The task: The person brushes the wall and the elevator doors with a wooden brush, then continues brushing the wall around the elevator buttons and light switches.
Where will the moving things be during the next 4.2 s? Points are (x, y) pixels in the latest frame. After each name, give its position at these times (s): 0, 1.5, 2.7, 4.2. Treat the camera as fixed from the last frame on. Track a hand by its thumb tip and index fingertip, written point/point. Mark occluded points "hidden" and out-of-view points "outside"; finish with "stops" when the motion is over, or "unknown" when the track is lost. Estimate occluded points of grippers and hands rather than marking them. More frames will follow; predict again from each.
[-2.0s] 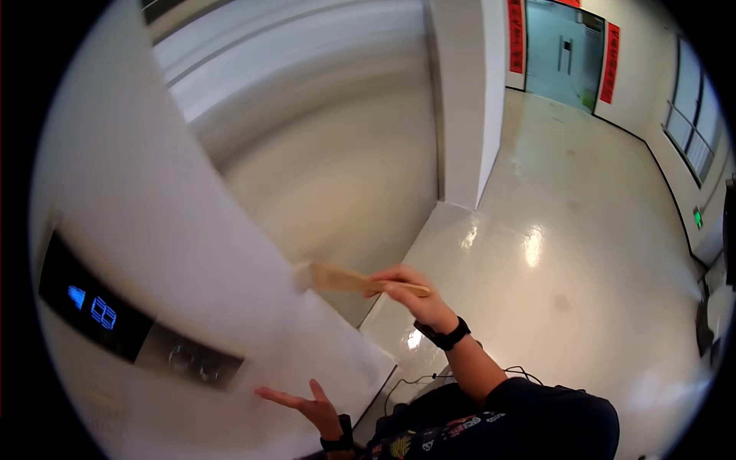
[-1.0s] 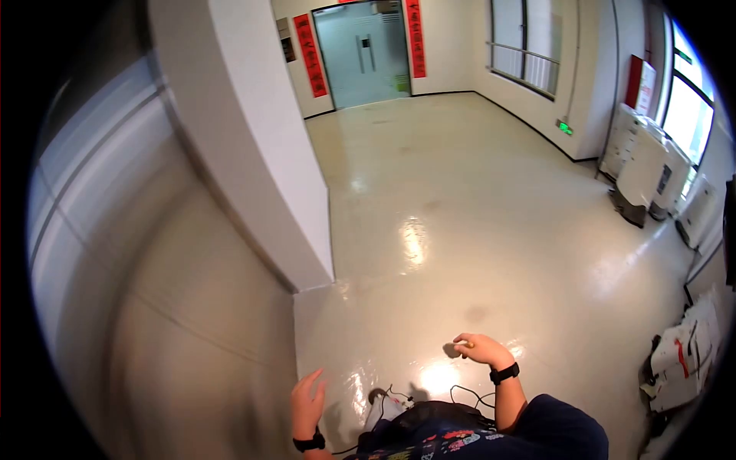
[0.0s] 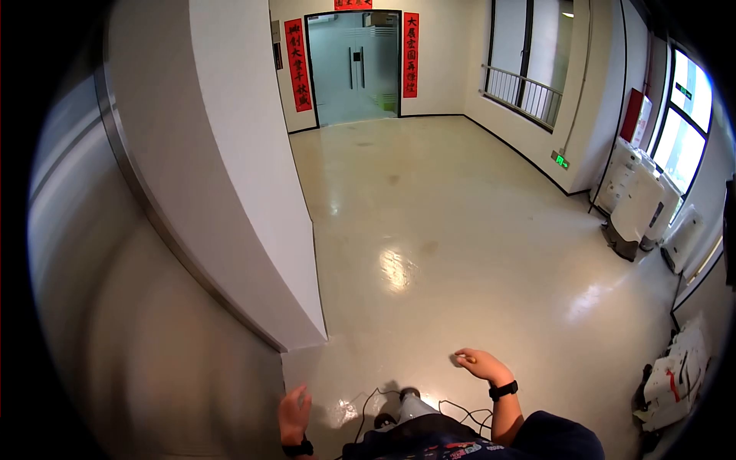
wooden paintbrush: (465, 359) (384, 190) (299, 125) (297, 143)
left hand: (308, 396)/(304, 387) (261, 203)/(240, 194) (273, 207)/(272, 210) (307, 200)/(297, 202)
right hand: (457, 359)/(456, 354) (379, 191)/(379, 192) (307, 126)/(303, 126) (306, 146)/(305, 146)

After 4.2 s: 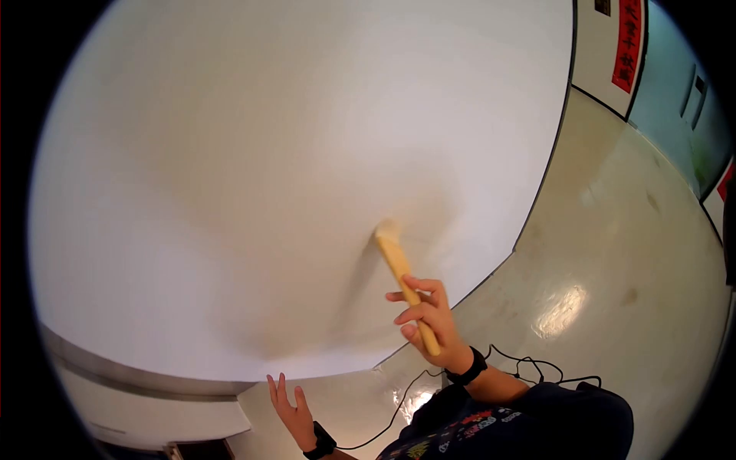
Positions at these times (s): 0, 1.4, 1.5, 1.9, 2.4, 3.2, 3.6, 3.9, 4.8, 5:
wooden paintbrush: (405, 281) (172, 393) (172, 353) (441, 186) (298, 344) (420, 298) (355, 350) (438, 302) (467, 261) (418, 300)
left hand: (298, 390)/(282, 375) outside outside outside outside (330, 430)/(316, 422) (326, 441)/(310, 434) (332, 433)/(317, 426) (329, 423)/(314, 415) (324, 437)/(310, 430)
right hand: (402, 324)/(401, 321) (196, 417)/(194, 407) (201, 378)/(201, 371) (489, 212)/(449, 161) (334, 361)/(314, 344) (419, 327)/(411, 299) (380, 363)/(356, 353) (475, 279)/(453, 264) (471, 270)/(457, 255) (413, 317)/(398, 308)

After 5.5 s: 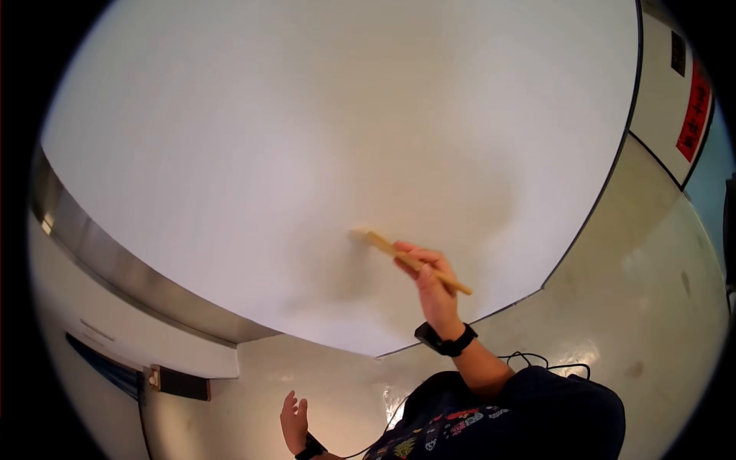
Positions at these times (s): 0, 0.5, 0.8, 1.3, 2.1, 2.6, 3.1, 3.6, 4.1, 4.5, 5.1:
wooden paintbrush: (409, 260) (546, 234) (499, 236) (432, 252) (539, 227) (556, 224) (551, 248) (568, 225) (557, 250) (590, 194) (564, 246)
left hand: (304, 401)/(291, 392) (321, 376)/(310, 364) (315, 387)/(303, 375) (308, 405)/(296, 397) (321, 378)/(311, 367) (325, 385)/(315, 374) (351, 368)/(341, 358) (351, 387)/(341, 377) (366, 382)/(354, 372) unknown
right hand: (426, 266)/(411, 256) (560, 245)/(553, 221) (505, 248)/(502, 221) (425, 264)/(423, 263) (538, 235)/(537, 228) (563, 226)/(564, 220) (553, 245)/(554, 242) (571, 222)/(571, 216) (558, 246)/(559, 241) (593, 194)/(592, 187) (566, 239)/(567, 236)

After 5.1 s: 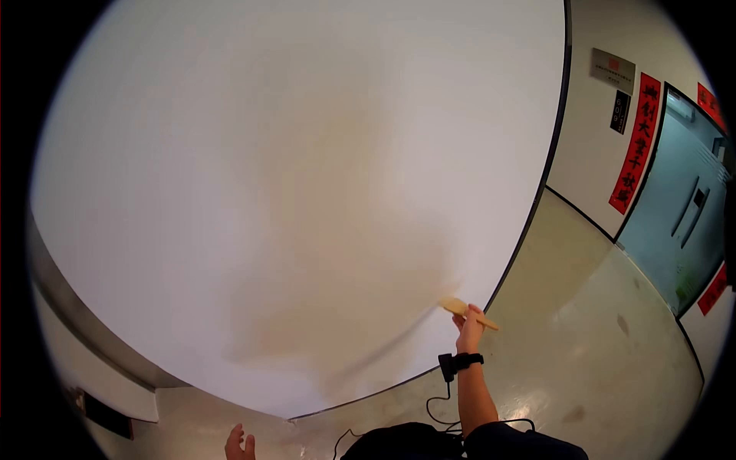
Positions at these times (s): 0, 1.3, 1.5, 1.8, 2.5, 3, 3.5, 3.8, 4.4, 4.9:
wooden paintbrush: (468, 313) (481, 256) (476, 264) (506, 308) (374, 251) (309, 300) (370, 257) (514, 171) (534, 124) (503, 160)
left hand: (251, 437)/(241, 426) outside outside unknown
right hand: (470, 305)/(472, 302) (480, 252)/(476, 246) (477, 259)/(472, 251) (467, 292)/(452, 273) (369, 248)/(361, 234) (327, 297)/(310, 292) (380, 257)/(371, 255) (501, 176)/(488, 173) (529, 132)/(529, 117) (503, 168)/(489, 150)

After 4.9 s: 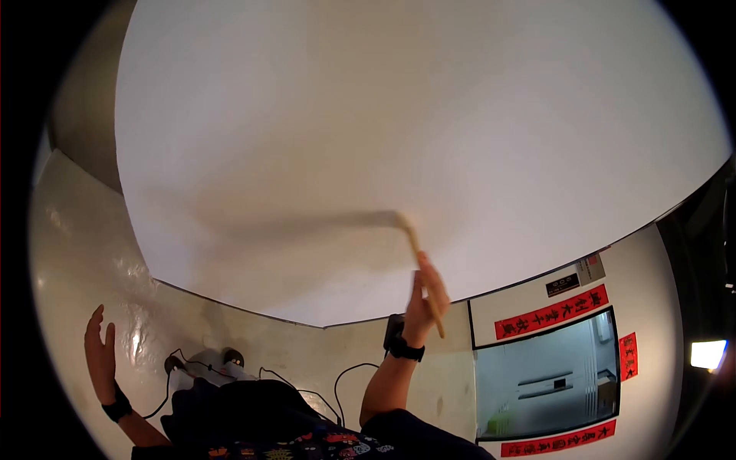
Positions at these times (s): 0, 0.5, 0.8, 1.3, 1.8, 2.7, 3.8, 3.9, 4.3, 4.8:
wooden paintbrush: (422, 270) (380, 278) (427, 274) (384, 280) (429, 281) (407, 274) (412, 287) (388, 284) (442, 297) (425, 290)
right hand: (419, 273)/(421, 261) (377, 281)/(378, 268) (419, 276)/(425, 264) (381, 282)/(384, 269) (420, 277)/(430, 266) (409, 280)/(419, 270) (407, 288)/(415, 277) (383, 286)/(390, 272) (437, 298)/(444, 292) (424, 297)/(431, 288)

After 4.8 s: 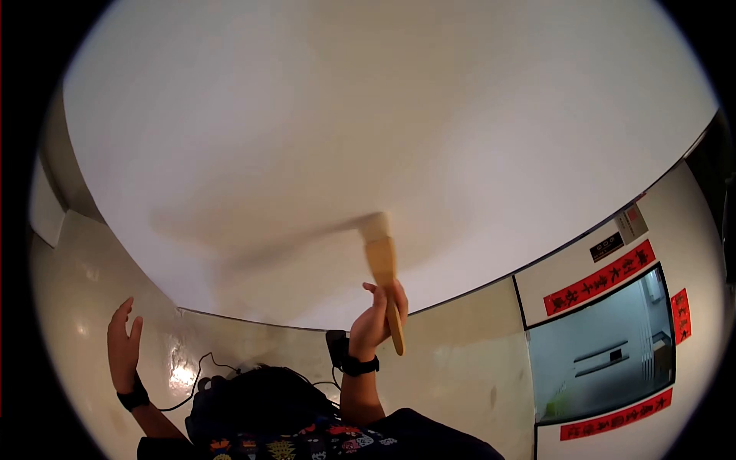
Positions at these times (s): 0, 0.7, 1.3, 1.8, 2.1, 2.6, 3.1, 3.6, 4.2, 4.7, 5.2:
wooden paintbrush: (386, 281) (348, 270) (341, 251) (411, 277) (329, 274) (339, 288) (399, 315) (324, 303) (360, 316) (398, 317) (369, 300)
left hand: (136, 321)/(129, 298) (140, 322)/(132, 303) (117, 352)/(108, 335) (125, 348)/(116, 330) (120, 363)/(110, 346) (125, 368)/(115, 351) (158, 359)/(150, 341) (154, 393)/(141, 379) (161, 369)/(150, 352) (168, 354)/(159, 337) (170, 340)/(161, 324)
right hand: (387, 290)/(395, 278) (342, 273)/(341, 270) (333, 257)/(334, 254) (404, 273)/(403, 269) (323, 270)/(318, 270) (334, 291)/(333, 289) (393, 315)/(391, 314) (319, 305)/(317, 305) (356, 316)/(357, 314) (391, 315)/(391, 312) (362, 299)/(360, 299)

